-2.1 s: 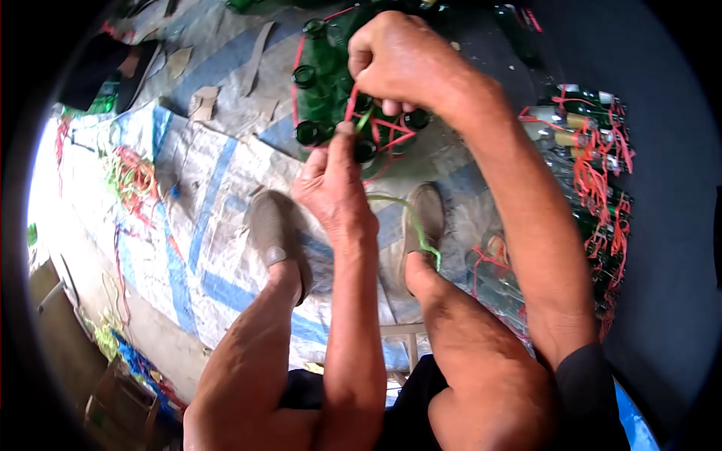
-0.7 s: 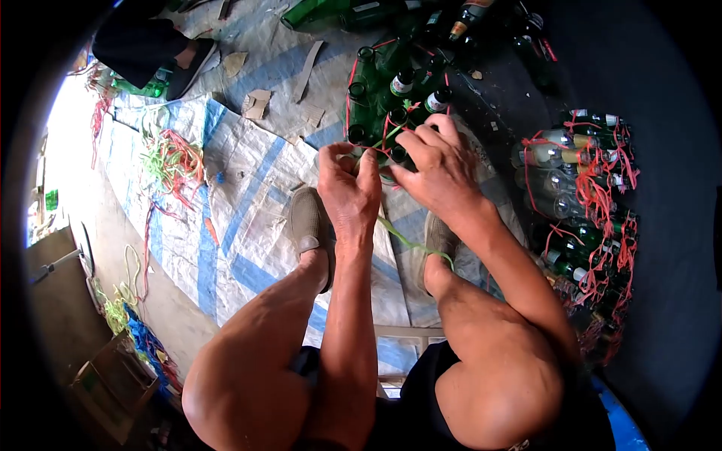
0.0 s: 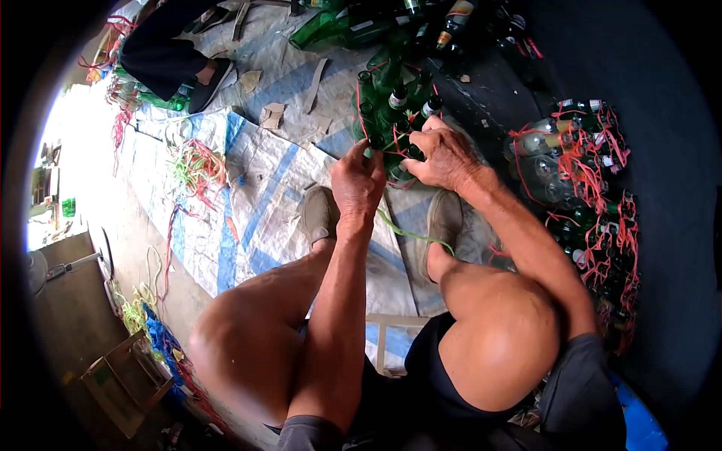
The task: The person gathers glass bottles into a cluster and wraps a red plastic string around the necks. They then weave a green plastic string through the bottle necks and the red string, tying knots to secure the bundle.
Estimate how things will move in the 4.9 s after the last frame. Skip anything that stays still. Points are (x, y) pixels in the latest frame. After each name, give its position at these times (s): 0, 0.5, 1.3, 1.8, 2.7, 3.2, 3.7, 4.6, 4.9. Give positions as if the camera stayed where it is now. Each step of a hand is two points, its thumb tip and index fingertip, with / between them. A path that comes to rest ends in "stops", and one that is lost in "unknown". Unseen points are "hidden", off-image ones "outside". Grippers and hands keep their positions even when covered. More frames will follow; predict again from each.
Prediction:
bundle of green glass bottles tied with red string: (397, 118) (430, 164) (444, 184) (448, 194) (443, 188) (449, 191) (448, 186) (439, 189) (439, 186)
green plastic string: (393, 227) (433, 259) (441, 273) (431, 281) (426, 283) (437, 267) (427, 244) (415, 268) (411, 266)
left hand: (378, 151)/(371, 141) (421, 203)/(413, 191) (438, 225)/(428, 212) (437, 225)/(424, 223) (438, 228)/(422, 224) (437, 225)/(429, 223) (432, 201)/(427, 195) (416, 213)/(411, 210) (414, 213)/(409, 210)
right hand: (409, 162)/(415, 144) (450, 213)/(458, 196) (488, 233)/(488, 213) (497, 231)/(497, 208) (450, 222)/(459, 205) (459, 224)/(462, 213) (455, 222)/(458, 208) (449, 223)/(457, 207) (452, 210)/(455, 198)

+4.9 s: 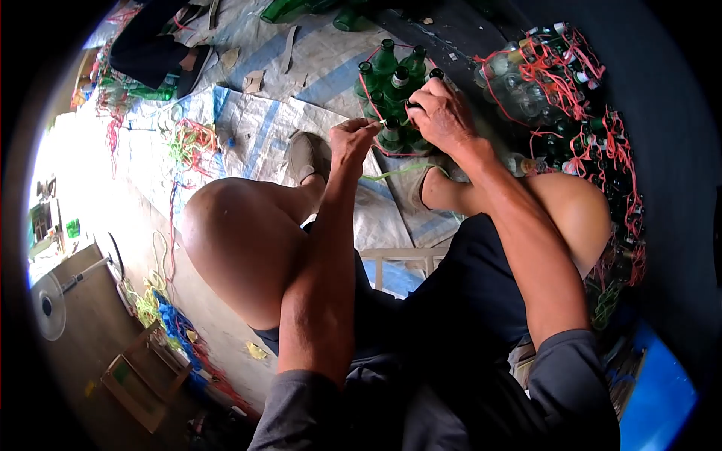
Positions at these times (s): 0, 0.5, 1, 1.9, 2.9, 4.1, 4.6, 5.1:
green plastic string: (386, 175) (382, 170) (383, 167) (395, 111) (409, 106) (403, 104) (398, 106) (397, 104)
left hand: (380, 122)/(376, 123) (380, 121)/(376, 124) (378, 115)/(373, 122) (389, 109)/(387, 116) (390, 109)/(393, 117) (383, 112)/(380, 109) (379, 106)/(373, 84) (377, 104)/(374, 86)
right hand: (413, 111)/(413, 99) (393, 113)/(384, 112) (400, 116)/(379, 115) (406, 108)/(405, 101) (431, 88)/(442, 91) (427, 91)/(422, 90) (422, 127)/(430, 119) (425, 127)/(429, 121)

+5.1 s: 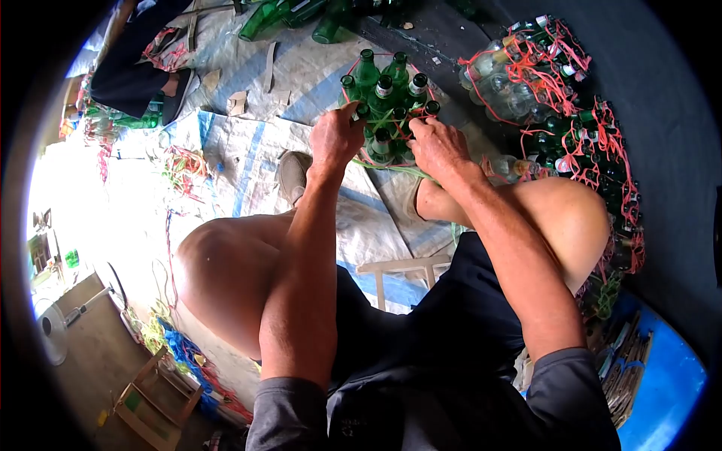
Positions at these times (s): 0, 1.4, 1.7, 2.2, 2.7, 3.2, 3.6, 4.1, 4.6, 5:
green plastic string: (384, 120) (419, 133) (417, 132) (415, 124) (415, 125) (414, 162) (409, 156) (401, 158) (399, 162) (404, 171)
left hand: (363, 121)/(358, 102) (404, 150)/(396, 140) (402, 148)/(393, 148) (402, 139)/(391, 137) (402, 140)/(389, 138) (396, 129)/(393, 128) (405, 118)/(400, 114) (403, 119)/(395, 116) (398, 116)/(390, 113) (386, 122)/(380, 124)
right hand: (414, 141)/(417, 134) (432, 130)/(428, 105) (423, 141)/(424, 113) (416, 134)/(419, 96) (420, 134)/(418, 102) (416, 135)/(415, 103) (418, 137)/(417, 107) (418, 134)/(418, 102) stops

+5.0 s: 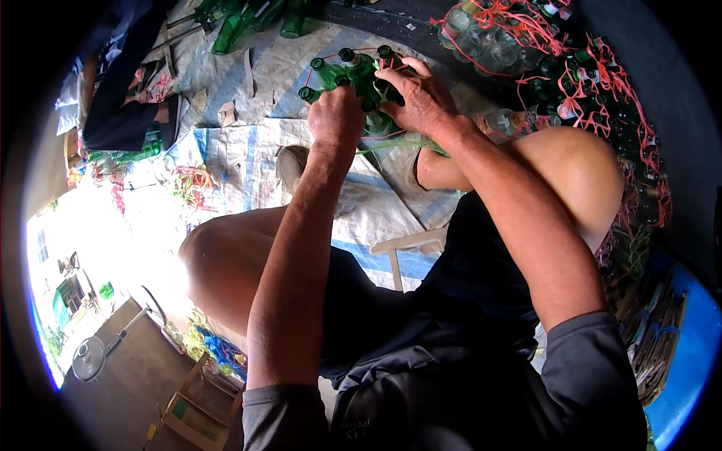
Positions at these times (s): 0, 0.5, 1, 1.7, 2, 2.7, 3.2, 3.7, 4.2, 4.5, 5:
bundle of green glass bottles tied with red string: (355, 90) (356, 93) (352, 96) (350, 100) (349, 99) (338, 102) stops
green plastic string: (386, 144) (394, 153) (395, 154) (393, 160) (390, 159) (358, 118) (352, 119) (355, 116) (349, 106) (348, 100) (345, 95)
left hand: (356, 100)/(351, 103) (354, 112)/(352, 120) (352, 113)/(351, 118) (358, 126)/(359, 129) (355, 122)/(355, 128) (351, 121)/(353, 131) (347, 123)/(352, 136) (346, 120)/(349, 132) (342, 119)/(347, 131) (344, 120)/(349, 129) (347, 118)/(351, 122)
right hand: (385, 102)/(379, 74) (388, 99)/(379, 74) (386, 99)/(376, 74) (385, 101)/(375, 75) (384, 98)/(371, 74) (365, 108)/(352, 113) (369, 109)/(356, 118) (353, 101)/(354, 101) (349, 84)/(344, 80) (349, 73)/(343, 68) (342, 64)/(336, 65)

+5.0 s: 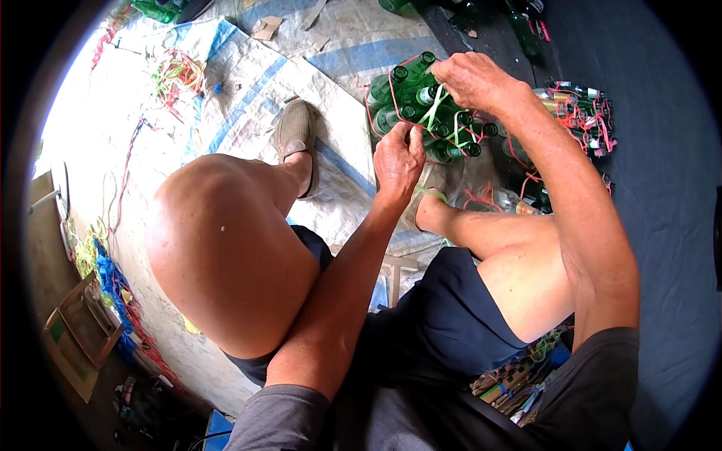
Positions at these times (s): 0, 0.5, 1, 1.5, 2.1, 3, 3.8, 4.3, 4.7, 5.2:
bundle of green glass bottles tied with red string: (424, 106) (424, 106) (424, 106) (424, 106) (424, 108) (437, 118) stops
green plastic string: (434, 107) (432, 108) (432, 109) (429, 111) (427, 111) (417, 188) (414, 146) (399, 152) (400, 166) (391, 167)
left hand: (420, 127)/(414, 131) (420, 125)/(415, 132) (419, 125)/(415, 133) (417, 129)/(415, 133) (410, 131)/(404, 137) (407, 132)/(398, 134) (419, 103)/(408, 97) (410, 102)/(398, 98) (403, 102)/(390, 99) (397, 104)/(386, 107)
right hand: (458, 83)/(449, 77) (446, 78)/(444, 77) (448, 78)/(437, 76) (441, 80)/(434, 83) (442, 93)/(437, 88) (426, 129)/(439, 92) (437, 118)/(436, 92) (427, 126)/(439, 87) (434, 125)/(440, 92) (435, 140)/(454, 130)

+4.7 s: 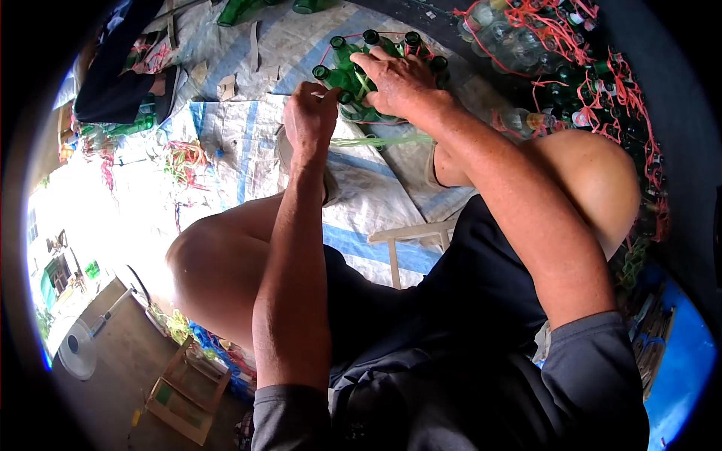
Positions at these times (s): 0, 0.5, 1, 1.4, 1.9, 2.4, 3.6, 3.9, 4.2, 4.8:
bundle of green glass bottles tied with red string: (378, 78) (373, 80) (372, 77) (375, 81) (392, 71) (386, 70) (376, 70) (376, 64) (376, 63) (372, 69)
green plastic string: (370, 141) (366, 145) (371, 146) (387, 156) (428, 143) (424, 147) (410, 134) stops
left hand: (335, 88)/(326, 92) (335, 92)/(333, 99) (335, 91)/(340, 97) (340, 108)/(343, 109) (393, 113)/(399, 119) (384, 106)/(386, 113) (369, 100)/(371, 102) (369, 99)/(369, 101) (366, 97)/(368, 100) (363, 99)/(362, 104)
right hand: (375, 88)/(359, 58) (380, 102)/(389, 83) (380, 106)/(390, 93) (388, 105)/(391, 92) (424, 77)/(413, 68) (409, 52)/(390, 41) (387, 56)/(376, 52) (373, 78)/(379, 68) (378, 67)/(376, 65) (373, 80)/(365, 90)

